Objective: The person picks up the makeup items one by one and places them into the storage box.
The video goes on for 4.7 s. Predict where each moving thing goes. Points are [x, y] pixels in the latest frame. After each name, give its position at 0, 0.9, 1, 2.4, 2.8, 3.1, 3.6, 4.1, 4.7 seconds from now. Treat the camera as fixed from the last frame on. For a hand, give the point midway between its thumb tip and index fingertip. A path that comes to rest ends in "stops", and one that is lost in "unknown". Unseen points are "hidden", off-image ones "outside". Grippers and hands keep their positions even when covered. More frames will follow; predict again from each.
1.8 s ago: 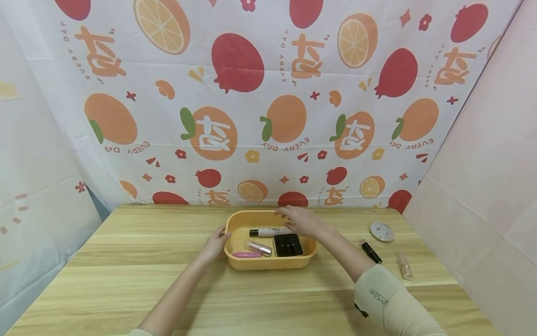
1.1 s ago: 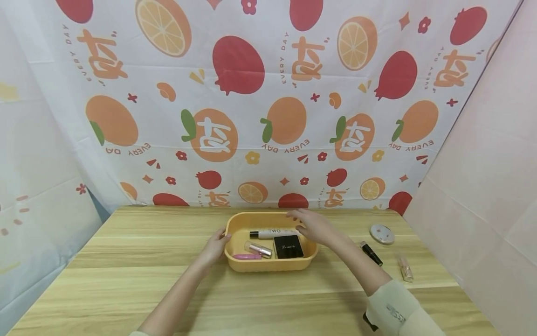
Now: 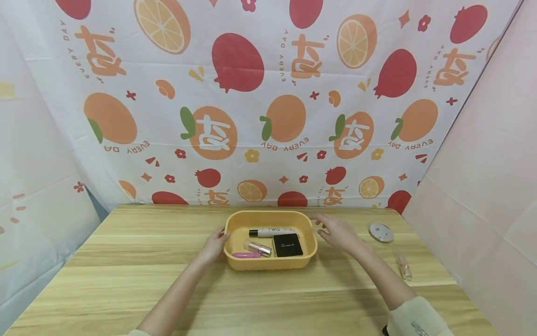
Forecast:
right hand: [300, 226] [326, 229] [327, 229] [343, 237] [346, 243] [349, 246] [350, 247] [350, 248] [345, 243]

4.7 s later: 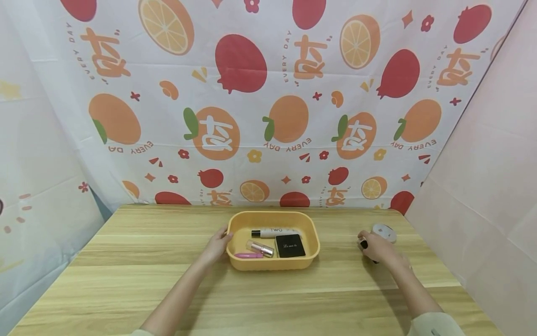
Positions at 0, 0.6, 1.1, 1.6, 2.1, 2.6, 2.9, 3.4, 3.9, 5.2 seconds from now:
black cosmetic tube: [368, 249] [363, 246] [362, 246] [362, 247] [362, 247] [361, 246] [361, 246] [360, 245] [359, 243] [356, 242]
right hand: [347, 244] [341, 241] [340, 241] [339, 242] [339, 242] [339, 241] stops

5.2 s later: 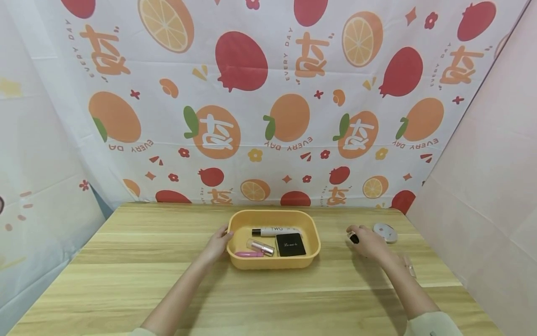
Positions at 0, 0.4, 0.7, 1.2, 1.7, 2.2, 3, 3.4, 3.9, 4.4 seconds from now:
black cosmetic tube: [357, 242] [356, 241] [354, 240] [349, 237] [347, 236] [342, 234] [333, 232] [328, 232] [326, 233] [320, 233]
right hand: [336, 238] [337, 238] [335, 238] [330, 236] [326, 235] [322, 233] [312, 231] [308, 231] [305, 232] [299, 233]

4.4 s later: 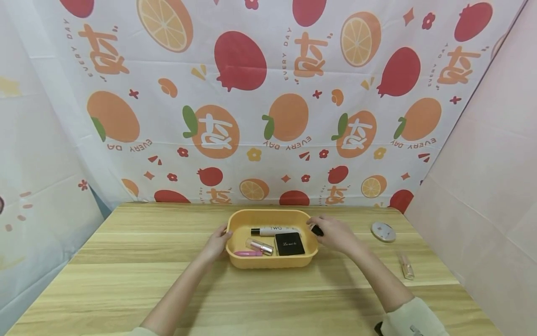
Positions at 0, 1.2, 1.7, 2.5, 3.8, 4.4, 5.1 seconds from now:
black cosmetic tube: [319, 232] [306, 231] [306, 242] stops
right hand: [298, 232] [285, 225] [286, 225] [289, 224] [308, 221] [317, 226] [325, 229]

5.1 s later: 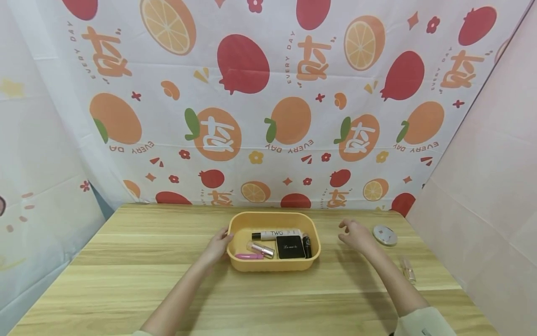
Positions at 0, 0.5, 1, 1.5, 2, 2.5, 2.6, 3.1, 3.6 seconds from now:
right hand: [327, 233] [334, 237] [338, 240] [346, 244] [353, 245] [359, 245] [360, 246] [368, 248] [379, 252]

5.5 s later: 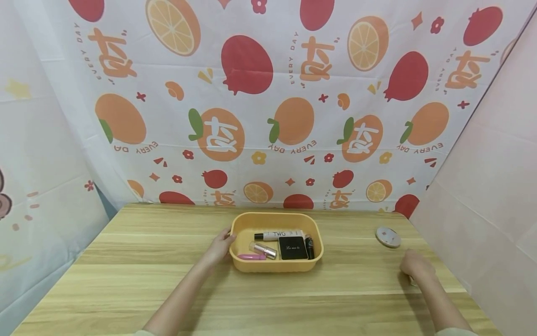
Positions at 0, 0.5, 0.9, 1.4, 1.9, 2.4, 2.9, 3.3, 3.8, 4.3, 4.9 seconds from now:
beige foundation bottle: [411, 275] [408, 269] hidden hidden hidden [372, 242] [364, 240] [361, 239] [354, 238] [350, 237] [345, 235]
right hand: [397, 270] [393, 257] [384, 250] [372, 246] [365, 244] [356, 241] [349, 240] [346, 239] [340, 238] [335, 236] [330, 235]

